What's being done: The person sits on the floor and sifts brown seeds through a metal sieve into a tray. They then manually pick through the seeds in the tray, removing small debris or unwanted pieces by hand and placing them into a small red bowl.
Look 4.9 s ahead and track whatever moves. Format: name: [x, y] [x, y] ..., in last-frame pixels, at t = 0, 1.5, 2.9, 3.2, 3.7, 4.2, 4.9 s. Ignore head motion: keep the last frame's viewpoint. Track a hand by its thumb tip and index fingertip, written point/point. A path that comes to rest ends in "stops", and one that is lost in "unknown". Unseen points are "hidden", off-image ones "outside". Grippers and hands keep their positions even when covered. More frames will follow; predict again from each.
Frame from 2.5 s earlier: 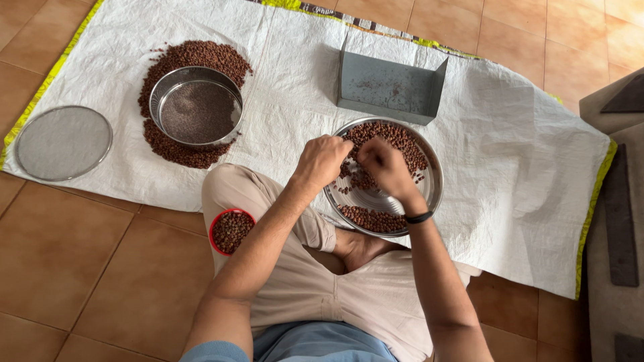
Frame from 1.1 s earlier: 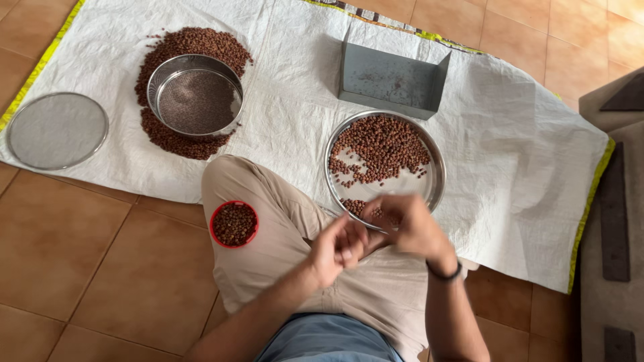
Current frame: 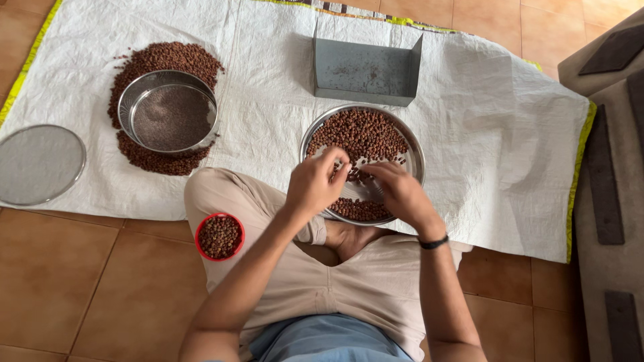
batch of brown seeds: [359, 146] [355, 147] [348, 154] [348, 154] [361, 149] stops
left hand: [348, 165]/[344, 165] [322, 189]/[329, 196] [171, 212]/[203, 202] [253, 200]/[254, 190] [307, 175]/[311, 164] [319, 175]/[323, 172] [318, 180]/[322, 178]
right hand: [380, 182]/[363, 167] [375, 167]/[379, 165] [337, 271]/[330, 267] [397, 203]/[399, 203] [397, 186]/[384, 169] [385, 189]/[374, 170] [371, 187]/[361, 165]

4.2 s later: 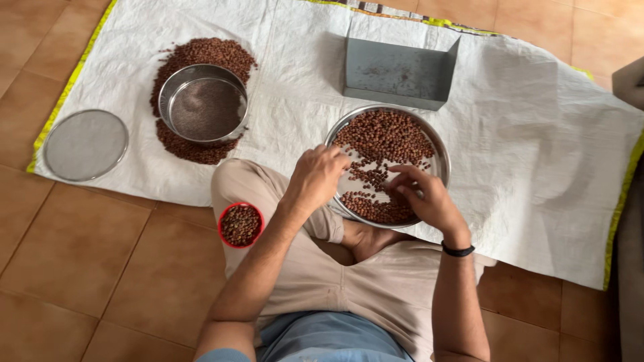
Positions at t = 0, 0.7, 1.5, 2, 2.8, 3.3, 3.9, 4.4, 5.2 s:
left hand: [337, 170]/[340, 167] [335, 174]/[339, 173] [343, 172]/[355, 166] [339, 172]/[350, 164] [334, 169]/[346, 159] [332, 167]/[339, 164] [347, 168]/[353, 165] [351, 172]/[361, 165] [351, 153]/[350, 163]
right hand: [402, 187]/[392, 167] [387, 185]/[379, 162] [385, 186]/[374, 163] [372, 186]/[365, 167] [385, 174]/[375, 163] [390, 175]/[383, 161] [376, 181]/[372, 176] [374, 186]/[371, 181] [387, 187]/[381, 183]

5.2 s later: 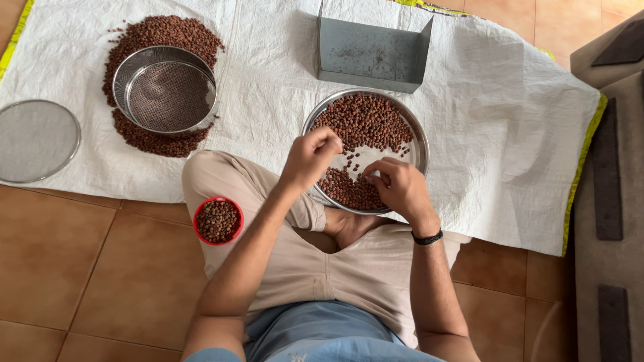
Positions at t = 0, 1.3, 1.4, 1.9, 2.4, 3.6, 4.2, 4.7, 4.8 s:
left hand: [336, 143]/[335, 154] [342, 166]/[348, 165] [337, 165]/[344, 164] [339, 171]/[342, 166] [347, 168]/[347, 165] [252, 125]/[264, 142] [232, 132]/[248, 141] [244, 134]/[257, 144] [245, 134]/[257, 144]
right hand: [373, 177]/[368, 173] [367, 174]/[365, 167] [371, 174]/[368, 167] [373, 174]/[372, 164] [375, 173]/[366, 161] [364, 171]/[351, 153] [341, 169]/[323, 150] [328, 168]/[311, 152] [327, 166]/[313, 150]

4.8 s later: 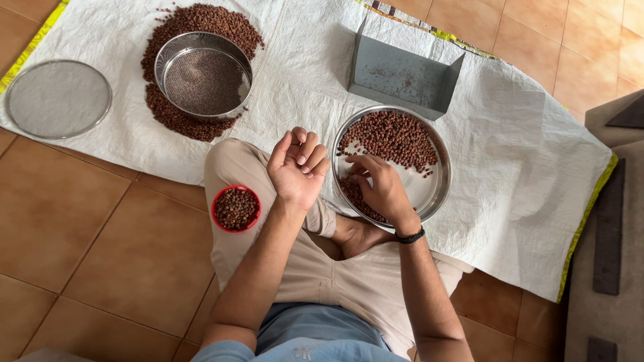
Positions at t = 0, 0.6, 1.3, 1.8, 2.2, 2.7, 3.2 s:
batch of brown seeds: [387, 147] [387, 147] [385, 154] [385, 154] [385, 154] [385, 154] [407, 152]
left hand: [288, 132]/[299, 144] [293, 137]/[304, 149] [318, 207]/[325, 233] [190, 169]/[216, 183] [191, 168]/[231, 173] [317, 166]/[317, 161] [362, 145]/[369, 144]
right hand: [356, 177]/[347, 159] [351, 180]/[340, 162] [366, 193]/[356, 175] [396, 185]/[390, 161] [438, 215]/[444, 203] [413, 195]/[419, 174] [436, 183]/[429, 164]

